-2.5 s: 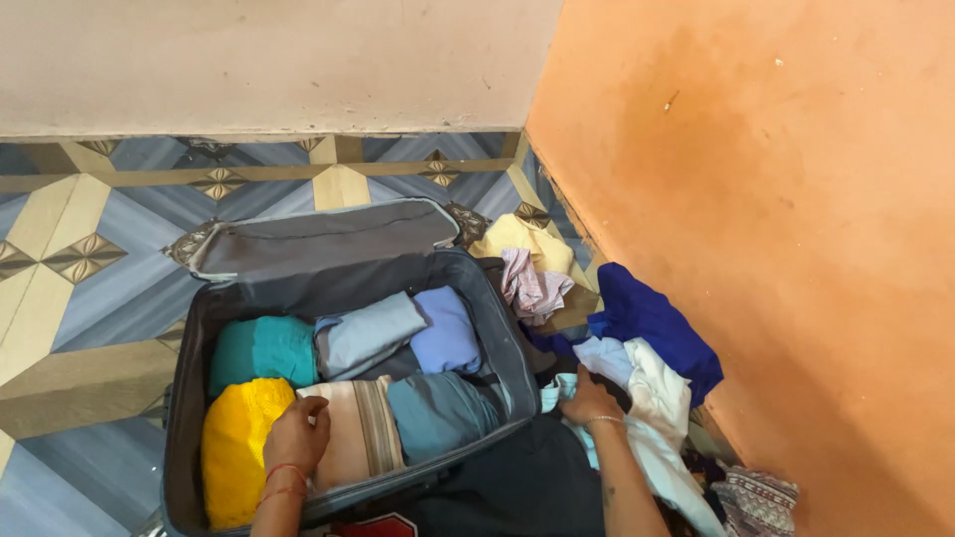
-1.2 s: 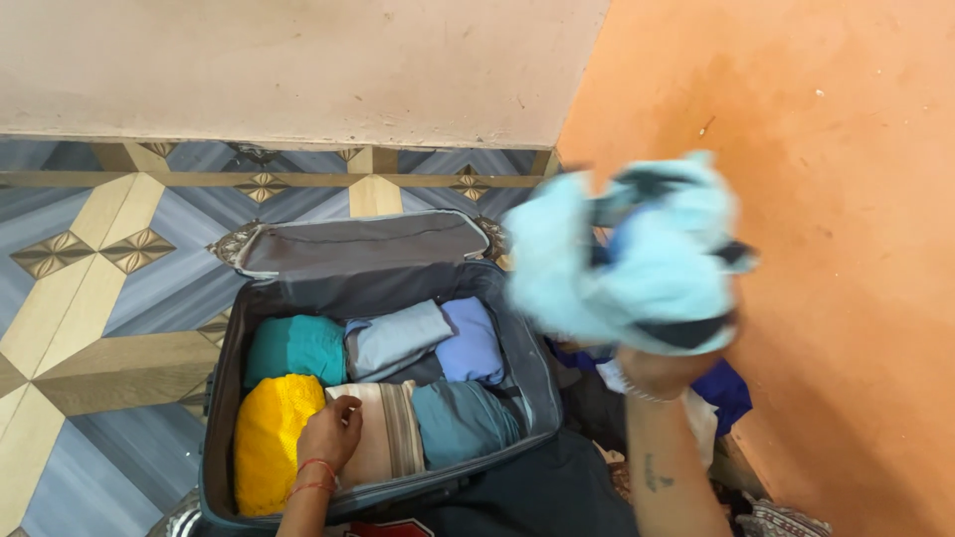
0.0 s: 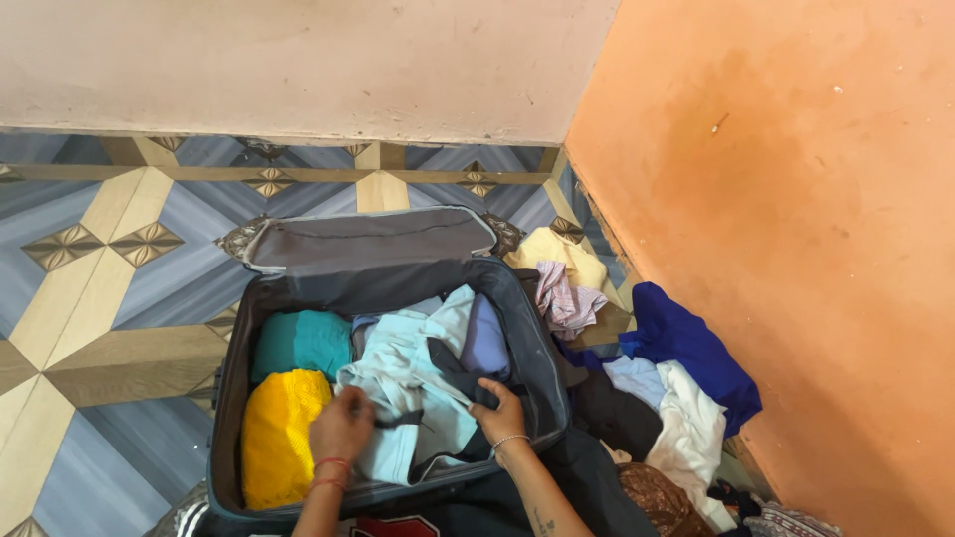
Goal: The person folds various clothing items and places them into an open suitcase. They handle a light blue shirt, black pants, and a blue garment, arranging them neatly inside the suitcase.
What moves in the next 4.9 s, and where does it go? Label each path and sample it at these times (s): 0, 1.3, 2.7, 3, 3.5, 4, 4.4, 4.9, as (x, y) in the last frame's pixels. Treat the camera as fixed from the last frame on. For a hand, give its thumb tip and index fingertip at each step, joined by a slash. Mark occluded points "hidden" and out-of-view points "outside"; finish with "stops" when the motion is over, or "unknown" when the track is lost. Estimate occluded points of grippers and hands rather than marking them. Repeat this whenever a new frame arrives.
light blue cartoon-print T-shirt with dark trim: (413, 385) (399, 393) (419, 391) (411, 399) (399, 382) (389, 379) (422, 301) (387, 389)
left hand: (369, 403)/(362, 399) (288, 391)/(279, 368) (229, 399)/(227, 372) (237, 401)/(234, 383) (425, 408)/(404, 329) (340, 314)/(345, 300) (256, 295)/(230, 254) (336, 317)/(340, 321)
right hand: (468, 408)/(478, 382) (495, 386)/(531, 367) (610, 319)/(602, 298) (579, 318)/(570, 304) (489, 383)/(459, 329) (461, 453)/(471, 439) (574, 315)/(555, 308) (501, 343)/(480, 342)

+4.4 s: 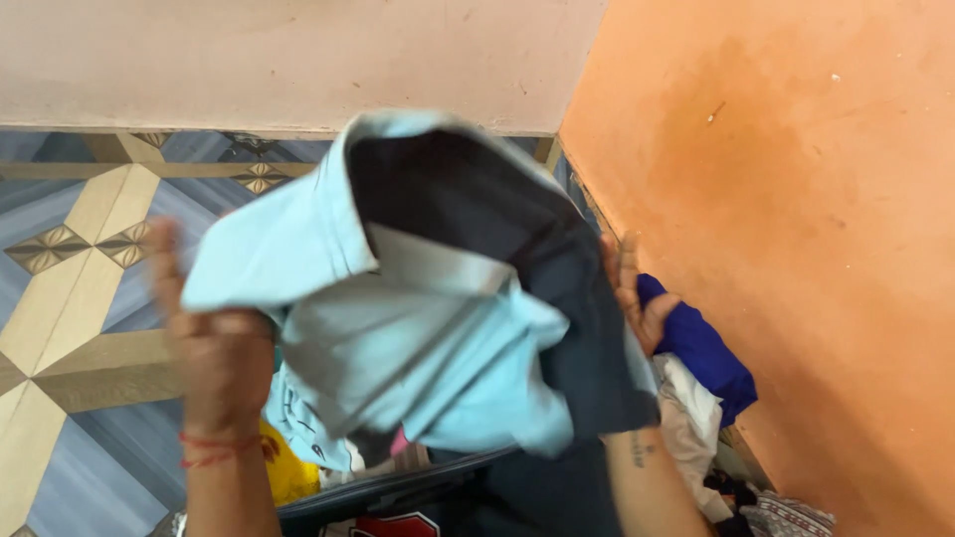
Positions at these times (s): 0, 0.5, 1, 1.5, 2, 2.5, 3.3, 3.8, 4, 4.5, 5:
light blue cartoon-print T-shirt with dark trim: (425, 298) (390, 388) (391, 364) (389, 267) (400, 333) (391, 381) (424, 352) (410, 350) (401, 349) (426, 381) (436, 376)
left hand: (255, 297)/(226, 254) (337, 316)/(341, 319) (317, 297)/(328, 310) (81, 215)/(102, 194) (164, 277)/(173, 269) (174, 333)/(153, 313) (164, 369)/(163, 267) (95, 318)/(101, 294) (86, 312)/(77, 306) (174, 276)/(181, 286) (450, 323)/(449, 313)
right hand: (578, 309)/(559, 302) (505, 339)/(483, 338) (497, 329)/(485, 333) (737, 188)/(691, 174) (632, 266)/(614, 265) (597, 318)/(587, 324) (690, 298)/(695, 260) (677, 301)/(682, 285) (696, 302)/(699, 291) (649, 273)/(627, 277) (463, 311)/(453, 303)

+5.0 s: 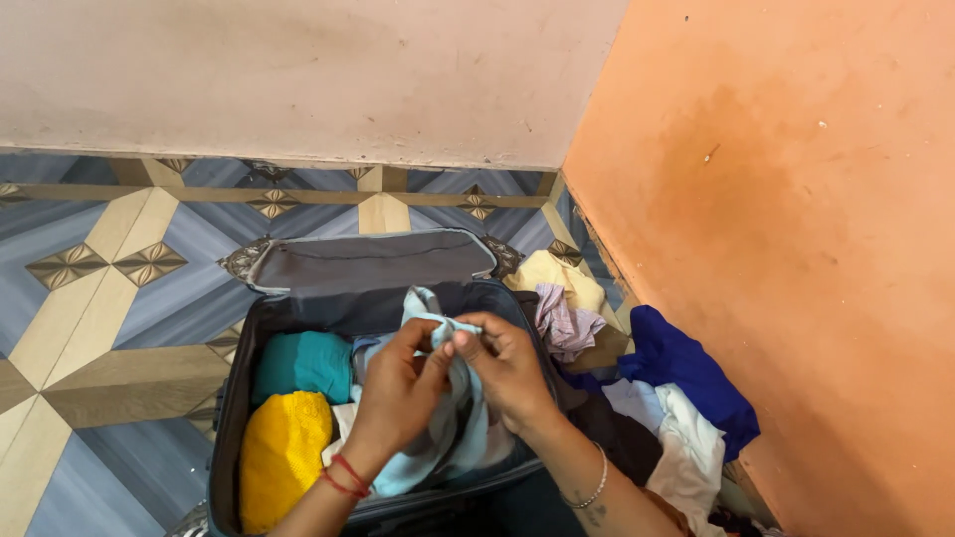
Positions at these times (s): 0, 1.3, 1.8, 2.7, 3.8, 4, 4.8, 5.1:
light blue cartoon-print T-shirt with dark trim: (436, 400) (427, 299) (422, 385) (374, 413) (372, 407) (371, 406) (360, 404) (361, 407)
left hand: (450, 349)/(449, 338) (328, 256)/(327, 243) (337, 274)/(335, 266) (293, 509)/(292, 501) (384, 484)/(384, 451) stops
right hand: (463, 337)/(454, 329) (548, 277)/(544, 264) (524, 281)/(520, 273) (454, 485)/(438, 474) (443, 384)/(467, 384) (439, 384)/(461, 380) (378, 420)/(375, 386) (399, 397)/(435, 361)

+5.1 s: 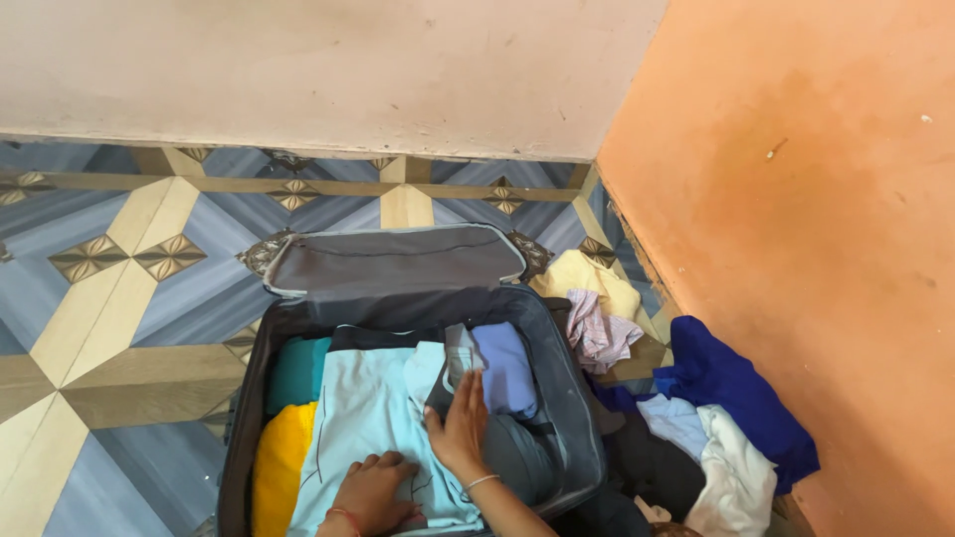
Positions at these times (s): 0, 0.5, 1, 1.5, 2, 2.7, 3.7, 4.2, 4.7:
left hand: (412, 514)/(416, 471) (412, 515)/(405, 472) (410, 509)/(415, 470) (408, 500)/(414, 464) (411, 505)/(411, 457) (341, 471)/(327, 454) (336, 460)/(323, 437) (330, 490)/(354, 460) (299, 519)/(341, 464)
right hand: (425, 412)/(464, 373) (381, 436)/(415, 388) (416, 472)/(448, 425) (430, 497)/(467, 455) (427, 497)/(443, 456) (444, 500)/(470, 490) (440, 507)/(486, 471) (439, 509)/(447, 496) (470, 465)/(475, 459)

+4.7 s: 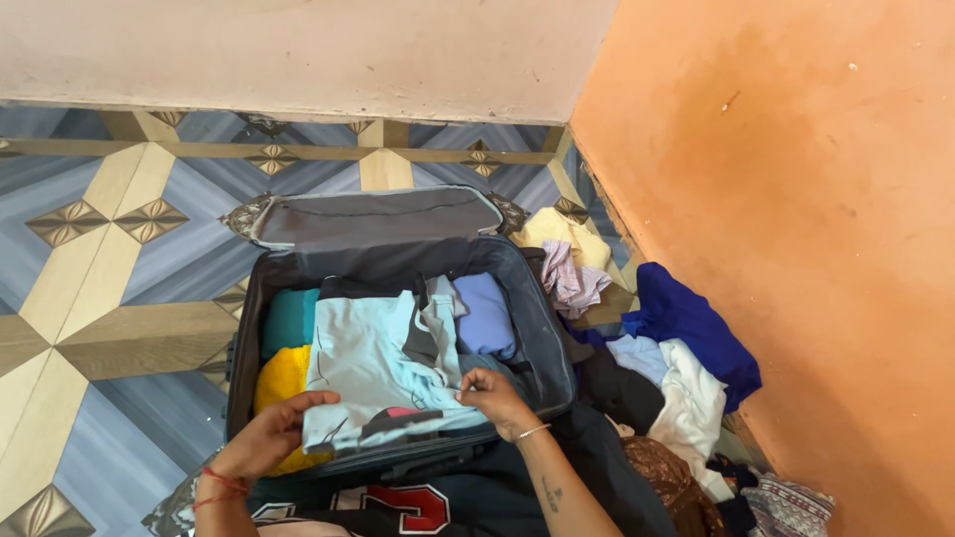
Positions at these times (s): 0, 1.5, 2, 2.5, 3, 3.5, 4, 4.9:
light blue cartoon-print T-shirt with dark trim: (388, 365) (396, 366) (402, 369) (408, 382) (403, 370) (404, 374) (397, 371) (408, 357)
left hand: (304, 447)/(339, 401) (340, 383)/(318, 352) (362, 390)/(358, 363) (343, 402)/(339, 384) (360, 385)/(311, 341) (357, 371)/(320, 343) (355, 386)/(329, 340) (389, 377)/(367, 338)
right hand: (457, 398)/(461, 393) (456, 371)/(467, 383) (457, 373)/(474, 387) (471, 379)/(482, 390) (452, 374)/(458, 348) (465, 349)/(473, 360) (446, 363)/(454, 325) (418, 389)/(422, 348)

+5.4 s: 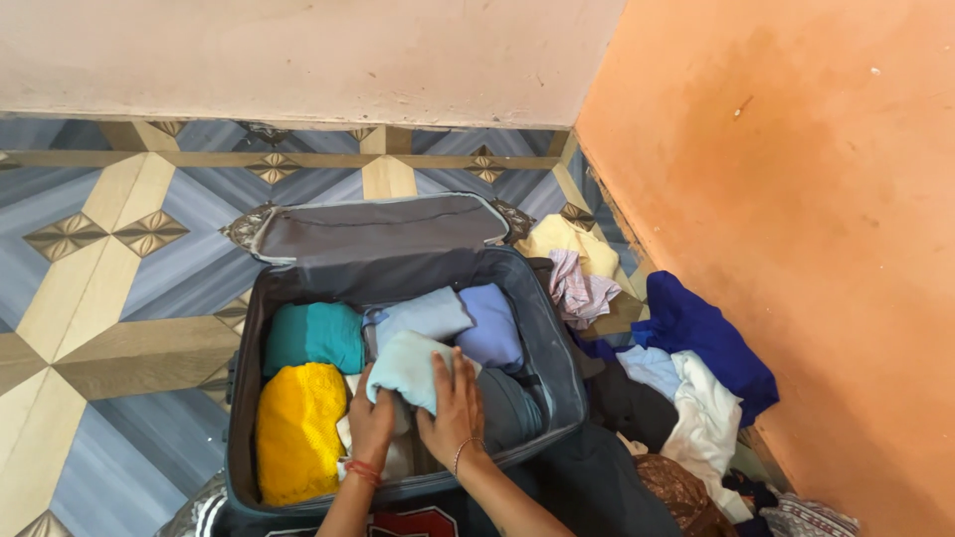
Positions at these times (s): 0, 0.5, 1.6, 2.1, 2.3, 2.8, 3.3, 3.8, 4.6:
light blue cartoon-print T-shirt with dark trim: (415, 370) (420, 369) (421, 288) (417, 314) (420, 318) (415, 309) stops
left hand: (383, 385)/(373, 363) (394, 385)/(390, 362) (367, 321)/(375, 292) (381, 337)/(387, 314) (381, 342)/(390, 318) (422, 355)/(428, 308) (427, 331)/(443, 301) (443, 325)/(470, 303) (458, 351)/(468, 317)
right hand: (424, 409)/(438, 352) (420, 408)/(448, 351) (472, 314)/(459, 275) (471, 326)/(446, 293) (472, 334)/(444, 301) (452, 367)/(463, 332) (445, 410)/(457, 369) (484, 349)/(522, 313) (494, 349)/(515, 311)

